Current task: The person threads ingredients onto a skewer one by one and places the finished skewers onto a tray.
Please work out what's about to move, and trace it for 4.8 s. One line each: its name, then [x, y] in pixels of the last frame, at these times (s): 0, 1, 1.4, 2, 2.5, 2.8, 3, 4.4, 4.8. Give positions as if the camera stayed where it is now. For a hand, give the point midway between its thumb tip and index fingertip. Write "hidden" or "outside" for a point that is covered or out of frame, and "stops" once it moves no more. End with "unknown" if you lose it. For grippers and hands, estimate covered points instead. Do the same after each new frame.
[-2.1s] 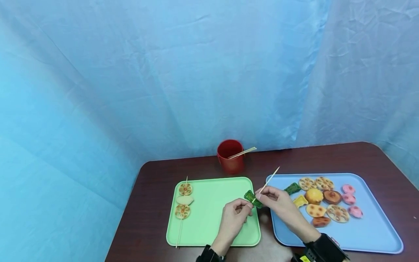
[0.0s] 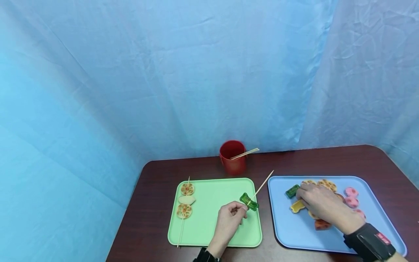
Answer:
yellow pepper piece: [298, 206] [288, 185] [284, 175] [281, 173] [278, 177] [276, 180] [274, 183] [260, 197] [259, 197]
right hand: [298, 201] [292, 183] [290, 175] [288, 174] [286, 176] [283, 179] [280, 182] [288, 181] [296, 181]

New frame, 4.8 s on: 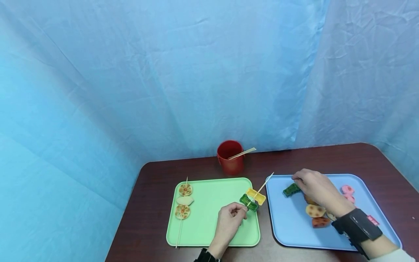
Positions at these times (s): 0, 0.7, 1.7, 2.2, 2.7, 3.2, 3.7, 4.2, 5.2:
green pepper piece: [291, 190] [291, 190] [288, 187] [284, 181] [281, 176] [279, 174] [276, 178] [275, 179] [271, 181]
right hand: [293, 180] [291, 183] [292, 183] [291, 178] [288, 174] [286, 173] [283, 176] [282, 178] [277, 185]

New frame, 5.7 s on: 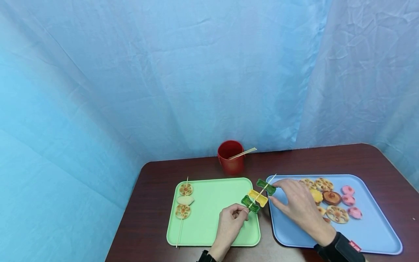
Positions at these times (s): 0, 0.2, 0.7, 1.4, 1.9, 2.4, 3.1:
wooden skewer: [251, 205] [251, 204] [246, 203] [216, 201] [205, 207] [200, 213] [199, 214]
green pepper piece: [250, 204] [250, 204] [246, 202] [218, 198] [206, 202] [200, 206] [201, 207]
yellow pepper piece: [258, 198] [258, 198] [253, 197] [223, 191] [208, 193] [202, 198] [202, 199]
green pepper piece: [266, 187] [265, 188] [259, 188] [227, 182] [210, 185] [203, 189] [201, 191]
left hand: [249, 210] [249, 210] [245, 208] [218, 203] [208, 208] [203, 212] [202, 206]
right hand: [273, 191] [272, 192] [274, 189] [279, 187] stops

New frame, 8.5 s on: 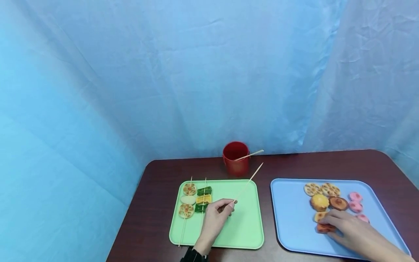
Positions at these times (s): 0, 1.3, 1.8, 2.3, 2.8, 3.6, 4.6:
wooden skewer: [236, 198] [244, 205] [243, 206] [248, 210] [248, 210] [248, 210] [258, 201]
orange-brown grilled meat piece: [326, 228] [300, 186] [288, 181] [286, 176] [285, 177] [281, 180] [264, 193]
left hand: [236, 201] [244, 207] [243, 210] [246, 214] [245, 215] [249, 211] [258, 204]
right hand: [323, 231] [295, 183] [291, 176] [288, 173] [286, 174] [281, 178] [265, 190]

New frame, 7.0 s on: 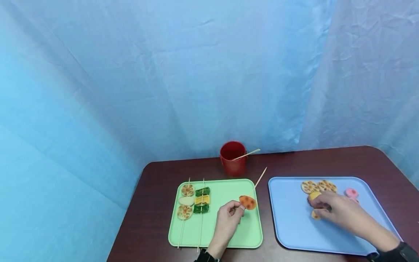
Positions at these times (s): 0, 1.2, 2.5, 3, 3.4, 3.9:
wooden skewer: [246, 203] [248, 202] [250, 207] [252, 210] stops
orange-brown grilled meat piece: [247, 202] [249, 202] [251, 208] [253, 210] stops
yellow spotted oval food piece: [317, 215] [313, 209] [288, 175] [282, 176] stops
left hand: [246, 206] [247, 206] [249, 211] [250, 213] stops
right hand: [313, 210] [310, 206] [289, 170] [285, 170] stops

